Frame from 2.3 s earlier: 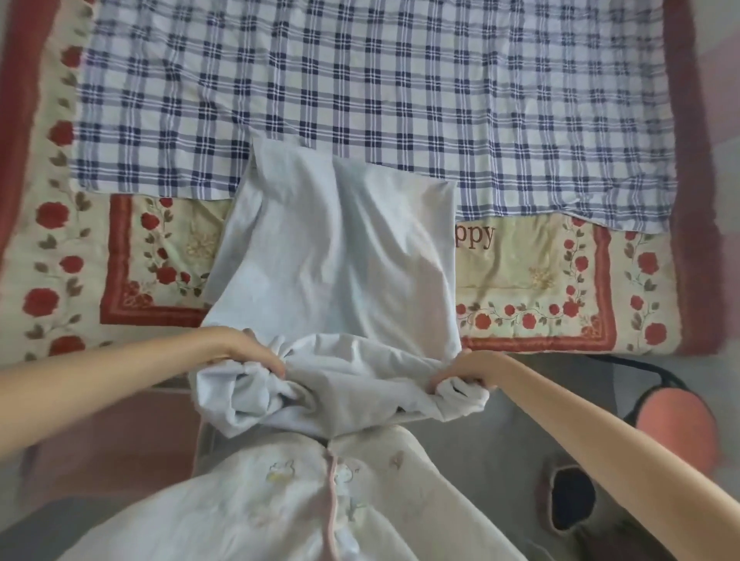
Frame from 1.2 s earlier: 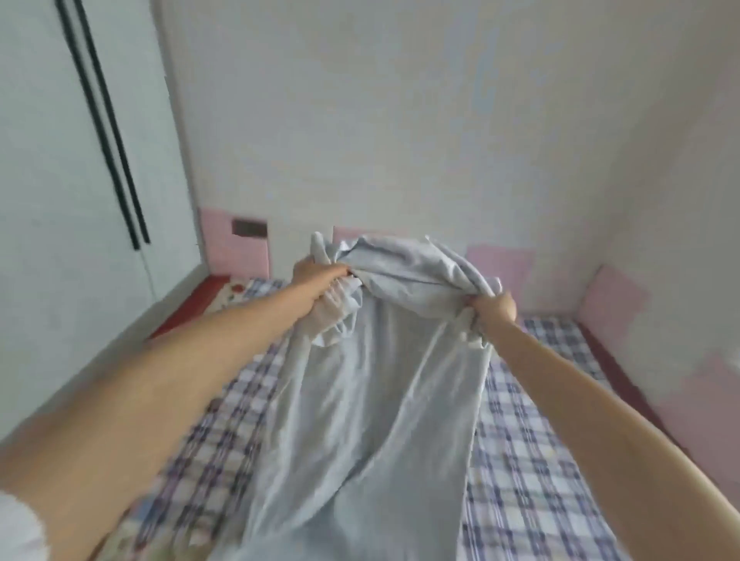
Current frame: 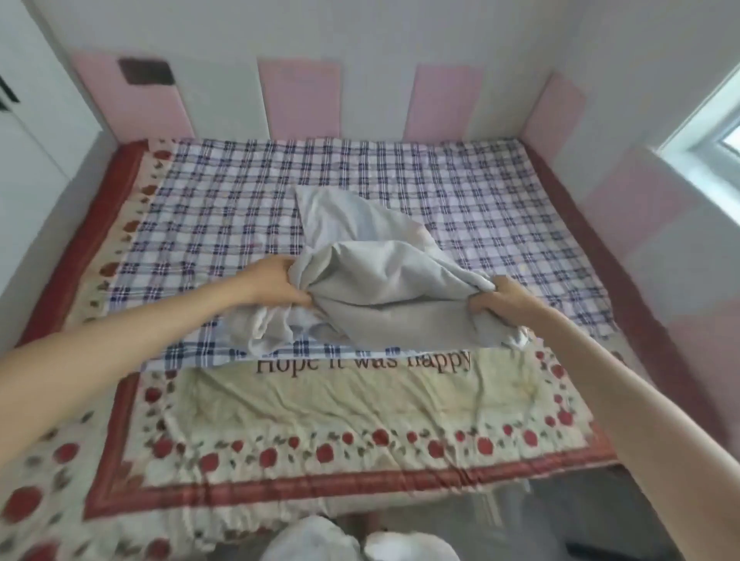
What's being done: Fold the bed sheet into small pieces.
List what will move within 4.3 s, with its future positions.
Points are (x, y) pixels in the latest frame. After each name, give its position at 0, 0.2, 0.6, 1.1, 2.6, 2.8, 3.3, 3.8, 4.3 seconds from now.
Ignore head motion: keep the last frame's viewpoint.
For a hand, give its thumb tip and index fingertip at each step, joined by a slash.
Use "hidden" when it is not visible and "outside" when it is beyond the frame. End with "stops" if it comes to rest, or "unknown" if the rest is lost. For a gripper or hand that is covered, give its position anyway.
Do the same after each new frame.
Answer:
pale blue striped bed sheet: (376, 278) (359, 396) (349, 450) (368, 328) (362, 301) (361, 340) (360, 403) (359, 467) (358, 485)
left hand: (319, 307)/(314, 290) (289, 481)/(283, 459) unknown
right hand: (470, 308)/(474, 305) (458, 475)/(467, 473) (466, 555)/(483, 551) (441, 289)/(447, 289) (423, 394)/(412, 383) (420, 447)/(407, 437) (442, 560)/(426, 537) outside outside

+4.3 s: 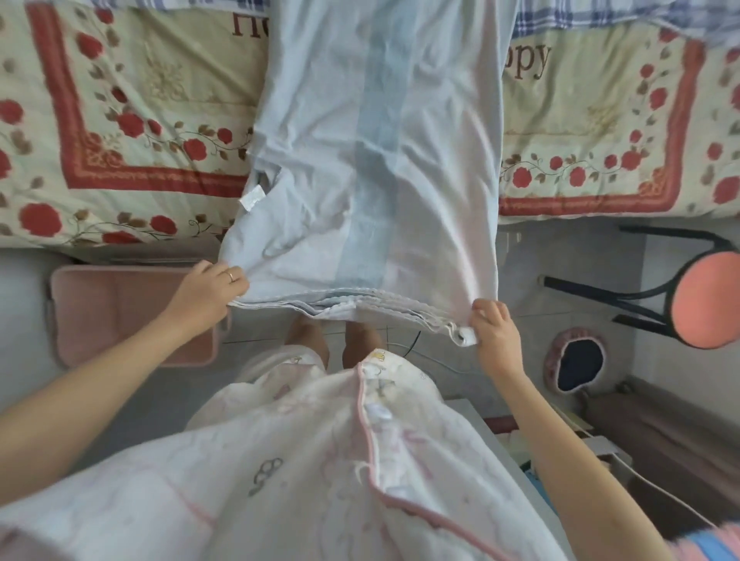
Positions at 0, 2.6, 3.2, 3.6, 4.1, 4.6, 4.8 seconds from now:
pale blue striped bed sheet: (376, 145) outside hidden outside (370, 56) outside outside
left hand: (206, 301)/(230, 297) outside unknown
right hand: (476, 326)/(474, 328) (738, 16)/(706, 35) unknown

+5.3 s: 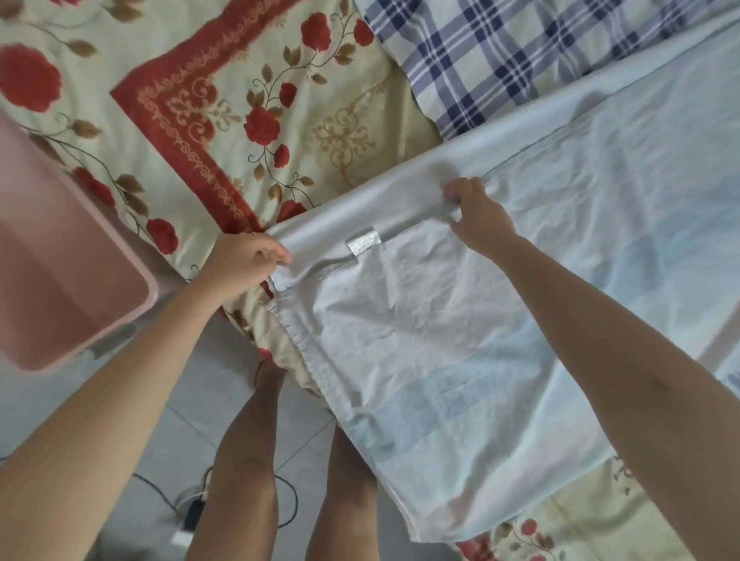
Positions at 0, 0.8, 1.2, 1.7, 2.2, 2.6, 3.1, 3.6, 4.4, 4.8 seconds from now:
pale blue striped bed sheet: (555, 283) (514, 296) (504, 292) (509, 299) (519, 286) (503, 283) (494, 278) (494, 277) (563, 230) (568, 216)
left hand: (267, 258)/(293, 260) (240, 265)/(250, 253) (263, 276)/(257, 257) (322, 307)/(308, 274) (299, 282)/(272, 287) (278, 251)/(263, 257) (276, 239)/(265, 239) (268, 232)/(260, 234) (424, 222)/(393, 163) (430, 216)/(386, 165)
right hand: (450, 219)/(452, 191) (406, 238)/(406, 218) (283, 261)/(272, 242) (403, 251)/(406, 230) (439, 182)/(452, 187) (404, 162)/(410, 162) (405, 163)/(406, 157) (426, 146)/(438, 150) (578, 93)/(577, 95) (542, 103)/(559, 63)

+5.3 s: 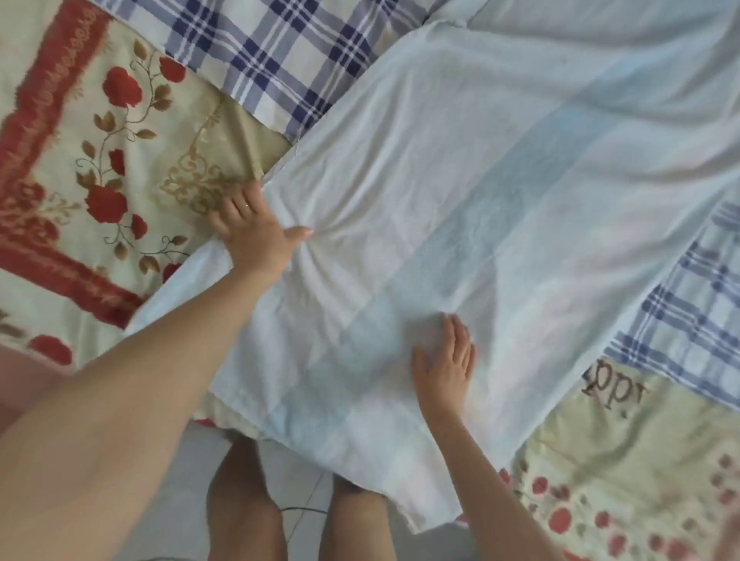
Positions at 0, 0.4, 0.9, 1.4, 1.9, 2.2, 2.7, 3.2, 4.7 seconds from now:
pale blue striped bed sheet: (462, 220) (438, 299) (476, 368) outside outside (679, 523) (598, 300) (522, 264) (541, 205)
left hand: (309, 228)/(250, 188) (189, 308)/(162, 300) (138, 323)/(145, 304) outside/(117, 498) outside outside/(114, 548) (274, 306)/(280, 280) (344, 202)/(328, 214) (362, 145)/(355, 150)
right hand: (420, 347)/(445, 317) (436, 489)/(465, 516) outside outside outside outside (570, 423)/(580, 385) (405, 179)/(382, 140) (487, 68)/(487, 70)

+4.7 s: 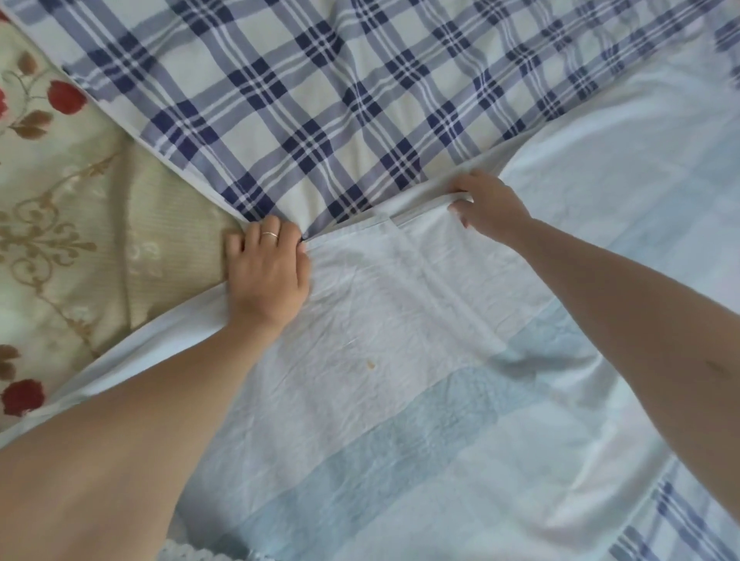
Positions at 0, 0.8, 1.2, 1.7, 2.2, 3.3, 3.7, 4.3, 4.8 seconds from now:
pale blue striped bed sheet: (486, 364) (506, 335) (499, 353) (454, 393) (410, 417) (425, 501) (439, 464) (429, 433) (429, 438)
left hand: (292, 241)/(284, 243) (297, 239)/(286, 239) (310, 248)/(290, 244) (356, 289)/(343, 233) (393, 327)/(375, 309) (184, 461)/(173, 421) (275, 376)/(261, 366) (266, 376)/(230, 379) (256, 352)/(209, 382)
right hand: (453, 198)/(452, 199) (468, 175)/(474, 137) (395, 329)/(410, 294) (489, 499)/outside outside outside (392, 332)/(368, 274) (349, 268)/(321, 244) (391, 267)/(370, 255)

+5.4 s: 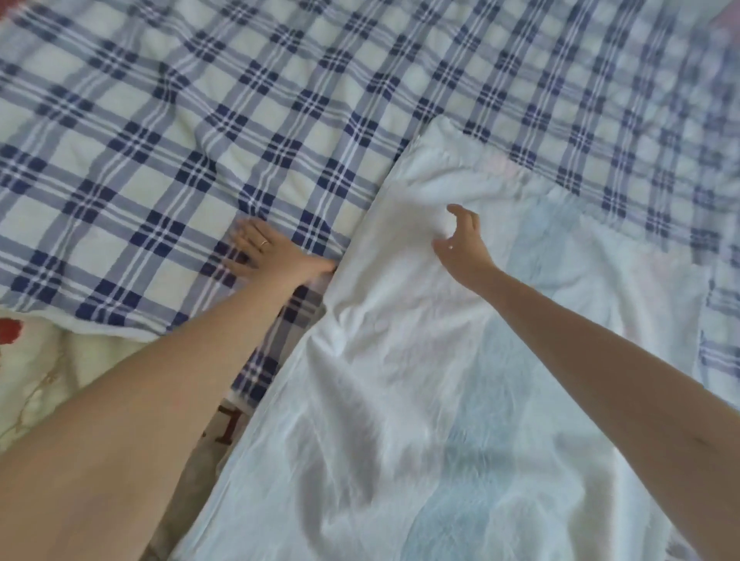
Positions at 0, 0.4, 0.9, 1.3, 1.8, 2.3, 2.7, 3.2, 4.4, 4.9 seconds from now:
pale blue striped bed sheet: (468, 387) (487, 329) (479, 313) (485, 301) (505, 320) (513, 350) (515, 336) (524, 320) (525, 342) (520, 335)
left hand: (345, 263)/(250, 218) (371, 231)/(278, 189) (378, 228)/(274, 181) (365, 220)/(274, 166) (381, 210)/(284, 179) (473, 277)/(425, 212) (473, 304)/(436, 208) (467, 303)/(440, 203) (452, 238)/(427, 199) (444, 158)/(429, 132)
right hand: (440, 239)/(448, 209) (448, 157)/(457, 143) (481, 117)/(465, 119) (458, 95)/(452, 102) (499, 181)/(488, 153) (628, 248)/(636, 220) (603, 226)/(608, 219) (648, 212)/(651, 199) (478, 295)/(495, 272) (470, 294)/(490, 272)

